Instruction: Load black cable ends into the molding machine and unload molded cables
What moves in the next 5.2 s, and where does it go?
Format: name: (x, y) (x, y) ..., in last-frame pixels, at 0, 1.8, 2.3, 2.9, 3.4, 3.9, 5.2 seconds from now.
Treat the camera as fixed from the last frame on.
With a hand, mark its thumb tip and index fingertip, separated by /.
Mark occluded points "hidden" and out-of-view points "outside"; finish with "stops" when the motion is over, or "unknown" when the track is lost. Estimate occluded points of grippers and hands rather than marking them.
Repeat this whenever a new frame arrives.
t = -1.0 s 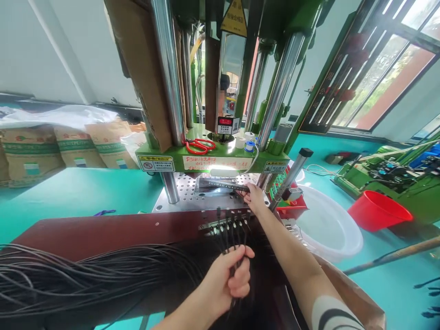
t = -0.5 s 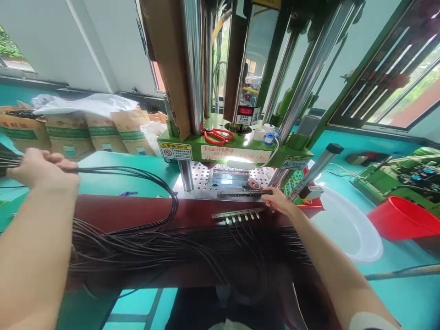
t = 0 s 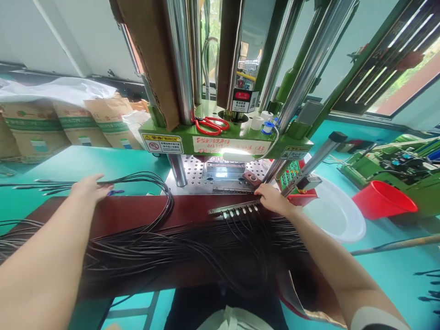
slotted metal holder bar: (234, 207) (244, 168) (231, 166) (230, 166) (230, 167) (227, 168) hidden
bunch of black cables: (117, 181) (127, 180) stops
bunch of black cables: (250, 238) (236, 197) stops
left hand: (101, 175)/(102, 173) (240, 175)/(241, 176) (223, 172)/(217, 168) (213, 168)/(214, 168) (219, 169)/(218, 169) (219, 169)/(220, 169) (228, 165)/(228, 166)

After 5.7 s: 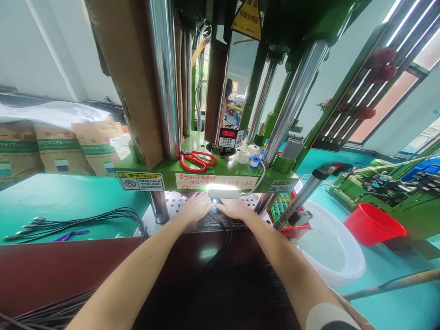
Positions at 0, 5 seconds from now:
bunch of black cables: (225, 233) (225, 246)
left hand: (214, 204)/(212, 201) outside
right hand: (216, 205)/(217, 199) (293, 329)/(288, 312)

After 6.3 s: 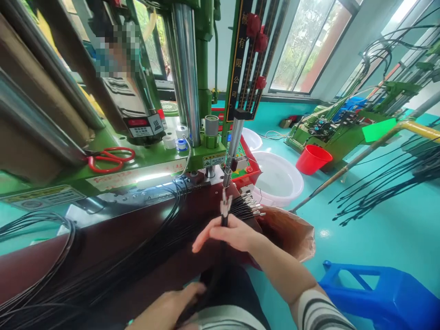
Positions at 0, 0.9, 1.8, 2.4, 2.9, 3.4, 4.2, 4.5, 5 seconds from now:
slotted metal holder bar: hidden hidden (206, 207) (214, 200) (217, 203) (211, 204) (206, 207) (202, 211) (206, 208)
bunch of black cables: (223, 243) (199, 253) (184, 259) (203, 256) (191, 250) (199, 252) (198, 256) (194, 258) (194, 258)
left hand: (205, 319)/(216, 286) (205, 224)/(208, 230) (191, 223)/(194, 229) (223, 227)/(217, 234) (205, 219)/(202, 226) (216, 223)/(211, 231) (212, 222)/(206, 230) (211, 222)/(204, 230) (200, 217)/(202, 228)
right hand: (210, 233)/(201, 244) (194, 211)/(180, 204) (227, 220)/(218, 214) (227, 216)/(220, 208) (226, 217)/(221, 208) (223, 221)/(218, 208) (222, 223)/(215, 213) (218, 226)/(213, 214) (222, 223)/(215, 212)

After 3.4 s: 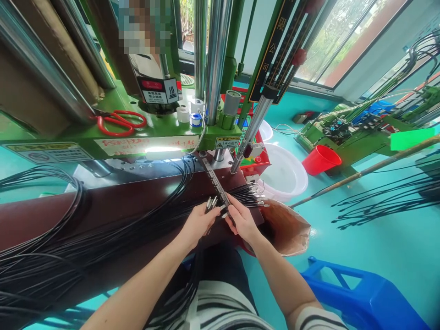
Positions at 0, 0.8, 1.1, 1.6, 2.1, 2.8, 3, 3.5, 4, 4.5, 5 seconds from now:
slotted metal holder bar: (218, 187) (213, 189) (208, 192) (213, 191) (208, 194) (229, 190) (229, 188) (234, 186) (233, 186) (225, 190) (218, 190)
bunch of black cables: (202, 231) (201, 235) (197, 236) (197, 235) (193, 235) (203, 243) (210, 243) (212, 241) (214, 238) (204, 229) (199, 229)
left hand: (221, 207)/(216, 213) (219, 205)/(211, 212) (217, 205)/(208, 210) (207, 198)/(207, 209) (206, 198)/(204, 210) (210, 216)/(212, 222) (225, 236)/(233, 240) (223, 235)/(220, 243) (222, 231)/(223, 235) (202, 202)/(204, 207) (205, 192)/(203, 200)
right hand: (229, 206)/(224, 193) (228, 207)/(221, 196) (223, 210)/(218, 197) (228, 208)/(221, 196) (224, 211)/(217, 198) (239, 209)/(232, 194) (239, 209)/(232, 195) (243, 209)/(237, 195) (243, 209)/(237, 194) (238, 209)/(231, 196) (232, 209)/(224, 197)

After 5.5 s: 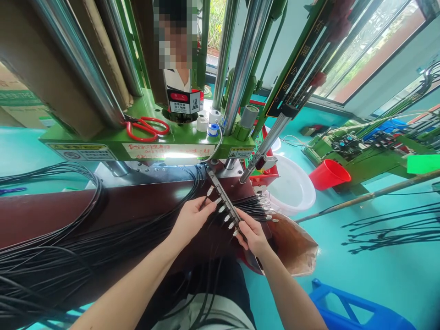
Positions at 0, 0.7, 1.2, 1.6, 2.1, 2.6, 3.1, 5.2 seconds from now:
slotted metal holder bar: (225, 201) (221, 202) (217, 201) (214, 203) (211, 205) (194, 200) (179, 196) (136, 193)
bunch of black cables: (208, 240) (207, 241) (208, 239) (206, 240) (209, 238) (213, 229) (206, 224) (209, 220)
left hand: (217, 202)/(212, 212) (207, 198)/(201, 211) (206, 198)/(197, 212) (204, 197)/(197, 211) (205, 196)/(201, 209) (201, 211)/(200, 208) (164, 197)/(167, 200) (164, 182)/(166, 186)

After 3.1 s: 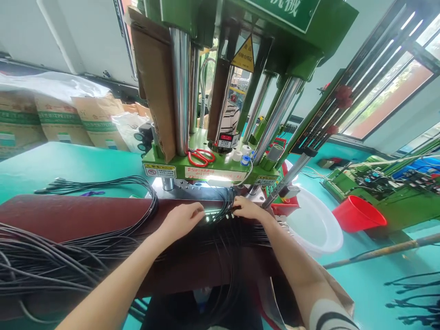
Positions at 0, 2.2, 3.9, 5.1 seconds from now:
slotted metal holder bar: (219, 212) (205, 203) stops
slotted metal holder bar: hidden (216, 172) (218, 174) (225, 193)
bunch of black cables: (226, 204) (226, 204) (233, 196) (48, 159)
left hand: (204, 212)/(203, 215) (199, 199)/(199, 203) (234, 185)/(240, 185) (12, 135)/(15, 135)
right hand: (236, 212)/(230, 212) (227, 183)/(226, 184) (236, 165)/(232, 169) (245, 190)/(246, 191)

